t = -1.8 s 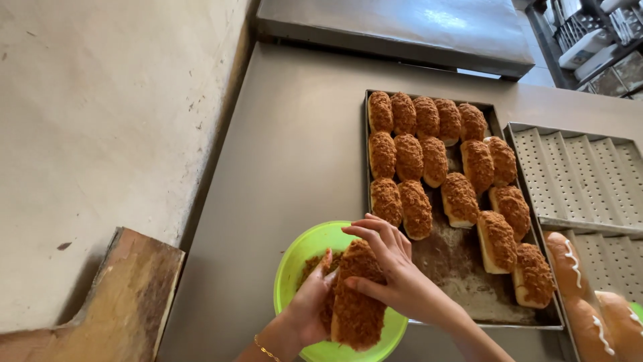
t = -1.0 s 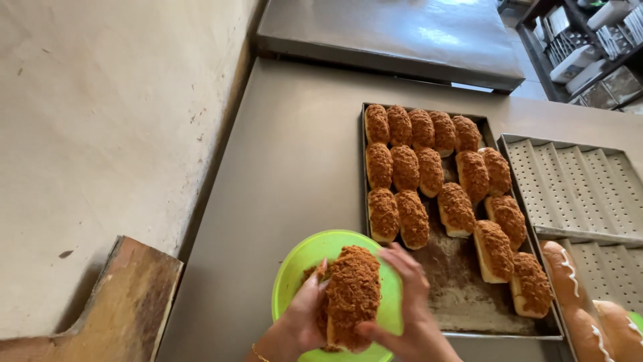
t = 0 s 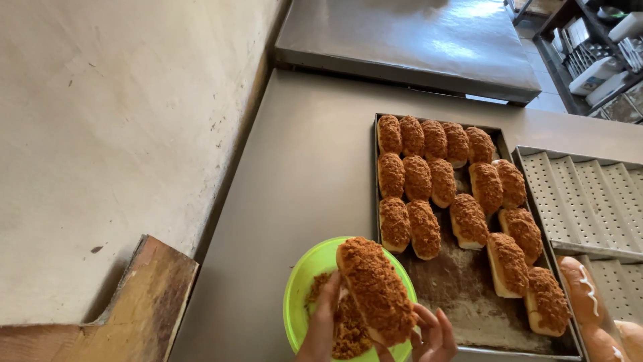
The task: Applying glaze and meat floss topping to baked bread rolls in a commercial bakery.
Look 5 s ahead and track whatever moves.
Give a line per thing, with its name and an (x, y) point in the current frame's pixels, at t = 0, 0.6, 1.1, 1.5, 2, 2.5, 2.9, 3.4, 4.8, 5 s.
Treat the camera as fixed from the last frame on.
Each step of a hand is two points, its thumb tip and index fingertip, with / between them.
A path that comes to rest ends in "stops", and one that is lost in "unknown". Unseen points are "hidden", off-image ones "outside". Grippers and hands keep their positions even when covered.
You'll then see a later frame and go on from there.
floss-topped bread roll: (375, 291) (379, 296) (371, 292) (366, 291) (367, 311) (362, 298) (358, 289) (364, 289) (352, 298) (374, 313)
left hand: (332, 279)/(347, 268) (351, 275)/(345, 260) (362, 290)/(341, 251) (327, 271)/(330, 261) (330, 299)/(348, 296) unknown
right hand: (390, 353)/(435, 311) (396, 349)/(439, 312) (380, 352)/(433, 310) (381, 343)/(437, 297) (423, 325)/(416, 243) (401, 293)/(404, 260) (362, 361)/(407, 319) (370, 348)/(433, 309) (369, 358)/(422, 314) outside/(460, 335)

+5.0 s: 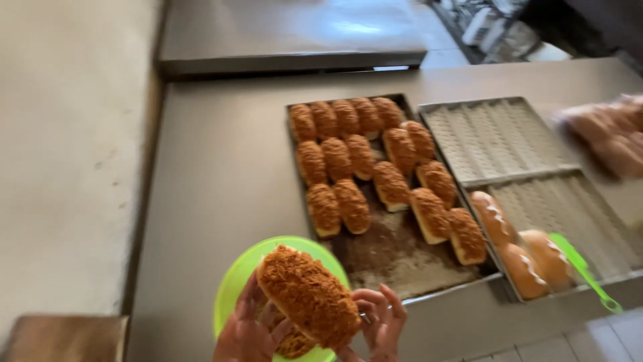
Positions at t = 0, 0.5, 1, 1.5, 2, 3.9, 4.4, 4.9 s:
floss-topped bread roll: (308, 297) (424, 272) (391, 244) (382, 238) (376, 232) (462, 204) stops
glazed oblong bread roll: (546, 259) (546, 259) (546, 259) (546, 259) (546, 259) (523, 245) (498, 254) (467, 264)
left hand: (253, 296)/(265, 271) (383, 253)/(400, 238) (360, 231)/(371, 224) (344, 241)/(352, 234) (342, 244)/(351, 237) (537, 291)/(554, 279) unknown
right hand: (341, 347)/(384, 289) (449, 309)/(478, 287) (402, 276)/(435, 242) (392, 268)/(422, 233) (382, 262)/(412, 226) (523, 276)/(562, 247) unknown

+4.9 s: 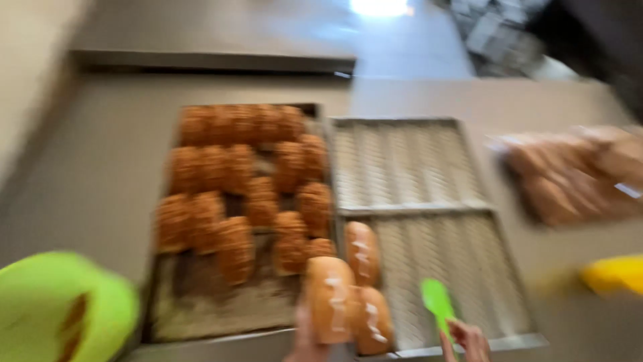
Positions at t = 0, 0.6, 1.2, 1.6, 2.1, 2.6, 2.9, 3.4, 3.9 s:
glazed oblong bread roll: (331, 299) (378, 307) (374, 307) (374, 313) (372, 309) (374, 302) (372, 303) stops
green plastic spatula: hidden (470, 316) (432, 351) (449, 350) (436, 325) outside (419, 332) outside (429, 334)
left hand: (297, 317)/(321, 305) (360, 282)/(393, 288) (362, 285)/(390, 281) (371, 284)/(406, 287) (365, 279)/(388, 288) (364, 275)/(391, 289) (365, 278)/(388, 286) (367, 279)/(391, 288) (364, 274)/(388, 286)

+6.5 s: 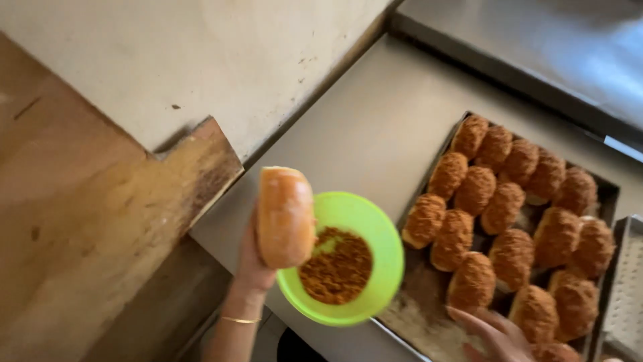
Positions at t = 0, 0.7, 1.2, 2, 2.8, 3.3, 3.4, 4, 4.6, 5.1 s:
glazed oblong bread roll: (284, 217) (288, 223) (300, 234) (322, 255) (325, 258) stops
left hand: (254, 209)/(282, 197) (271, 232)/(276, 217) unknown
right hand: (424, 324)/(411, 302) (314, 249)/(307, 235) (313, 283)/(313, 285) (328, 253)/(322, 216) (327, 239)/(325, 229) (323, 224)/(320, 211) (325, 225)/(320, 210) (323, 224)/(324, 219) (331, 220)/(326, 210) (334, 237)/(329, 229)

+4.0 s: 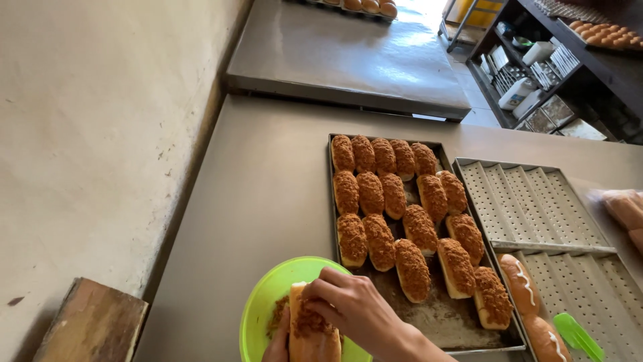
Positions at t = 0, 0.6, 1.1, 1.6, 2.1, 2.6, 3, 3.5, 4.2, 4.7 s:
glazed oblong bread roll: (313, 329) (321, 330) (319, 333) (317, 334) (323, 332) (318, 341) (297, 334) (301, 331) (313, 322) (311, 325)
left hand: (285, 309)/(309, 296) (293, 310)/(317, 298) (290, 311)/(319, 299) (289, 311)/(318, 299) (293, 315)/(316, 304) (294, 312)/(320, 305) (267, 312)/(297, 306) (269, 312)/(298, 306) (279, 310)/(309, 300) (279, 308)/(309, 296)
right hand: (309, 302)/(309, 297) (319, 295)/(309, 287) (327, 309)/(318, 304) (329, 321)/(323, 311) (306, 320)/(309, 291) (314, 284)/(312, 259) (327, 333)/(322, 333) (333, 332)/(325, 328) (325, 332)/(318, 318) (309, 331)/(302, 316)

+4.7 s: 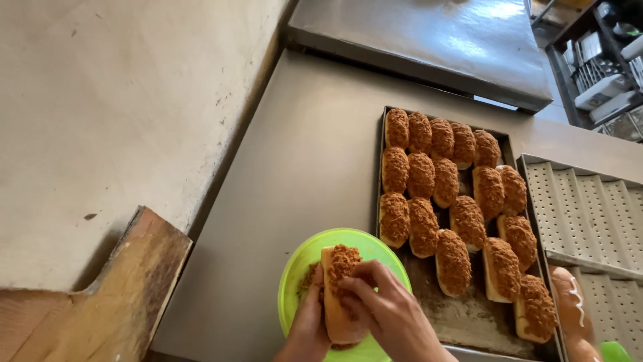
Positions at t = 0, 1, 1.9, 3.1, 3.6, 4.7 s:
glazed oblong bread roll: (344, 295) (344, 289) (345, 291) (349, 298) (351, 311) (342, 295)
left hand: (316, 271)/(346, 267) (310, 268)/(343, 265) (313, 271)/(347, 267) (325, 274)/(352, 274) (333, 277)/(360, 285) (312, 280)/(337, 273)
right hand: (350, 300)/(346, 284) (365, 300)/(356, 289) (339, 308)/(356, 281) (333, 311)/(355, 256) (337, 266)/(346, 226) (381, 320)/(375, 300)

